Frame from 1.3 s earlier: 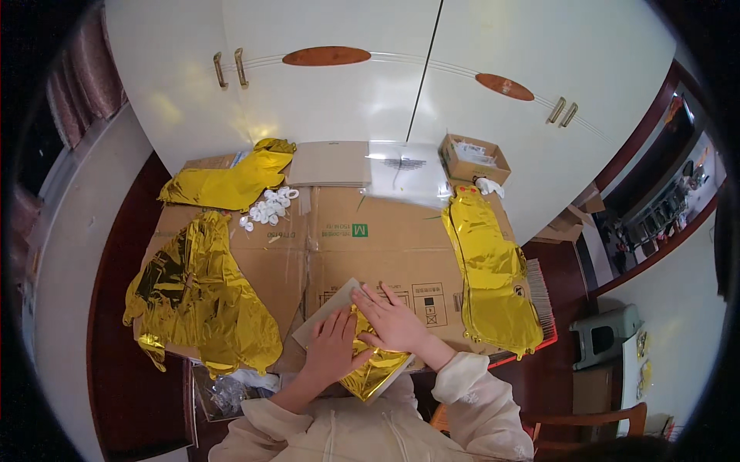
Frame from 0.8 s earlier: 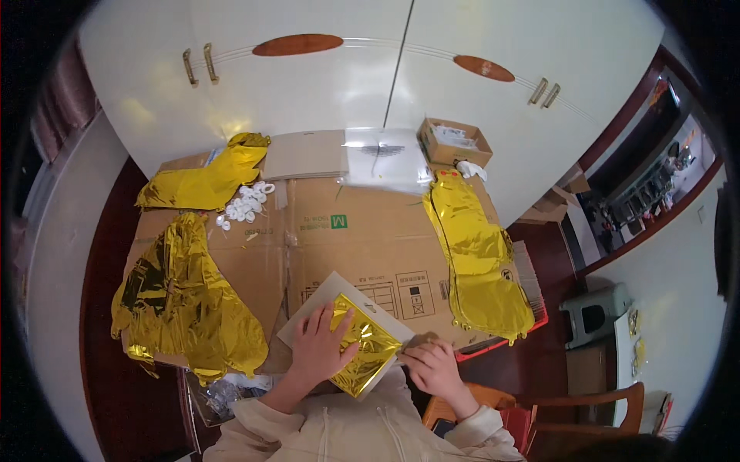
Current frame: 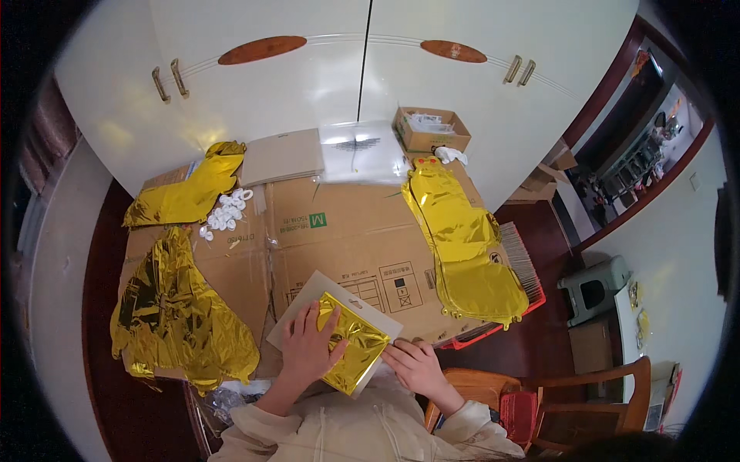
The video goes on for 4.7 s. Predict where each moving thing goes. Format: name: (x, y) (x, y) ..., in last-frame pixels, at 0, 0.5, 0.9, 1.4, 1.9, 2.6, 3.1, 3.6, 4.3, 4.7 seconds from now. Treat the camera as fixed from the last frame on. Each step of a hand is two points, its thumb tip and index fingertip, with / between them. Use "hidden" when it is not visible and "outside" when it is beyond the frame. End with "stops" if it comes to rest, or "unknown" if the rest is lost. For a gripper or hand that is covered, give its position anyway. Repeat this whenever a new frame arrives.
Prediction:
left hand: (344, 343)/(336, 310) (352, 349)/(341, 311) (352, 350)/(340, 311) (352, 350)/(340, 309) (353, 348)/(333, 303) (313, 325)/(314, 306) (312, 323)/(316, 307) (288, 313)/(311, 306) (306, 313)/(316, 301) (322, 310)/(319, 297)
right hand: (397, 367)/(382, 351) (396, 366)/(383, 349) (393, 363)/(383, 343) (392, 358)/(391, 335) (364, 358)/(371, 330) (355, 346)/(364, 322) (349, 339)/(337, 314) (334, 347)/(332, 314) stops

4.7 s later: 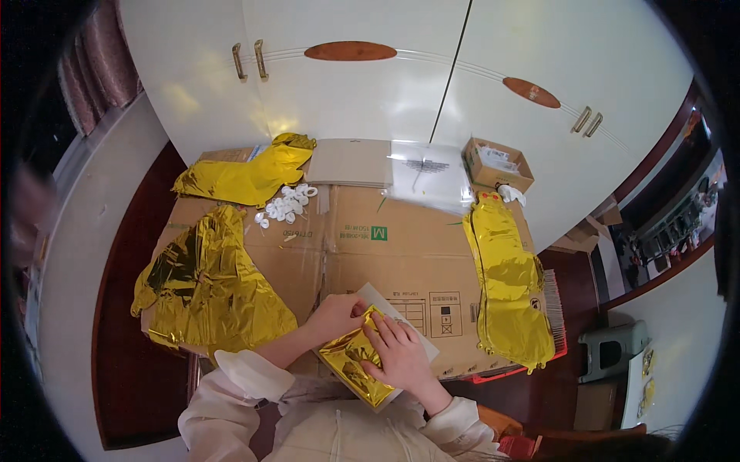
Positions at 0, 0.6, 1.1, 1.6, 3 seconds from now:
left hand: (364, 320)/(363, 307) (361, 319)/(351, 315) (358, 326)/(371, 308) (353, 320)/(360, 300) (366, 384)/(374, 386)
right hand: (364, 360)/(370, 325) (364, 361)/(369, 326) (363, 361)/(370, 327) (365, 362)/(374, 322) (358, 350)/(370, 310)

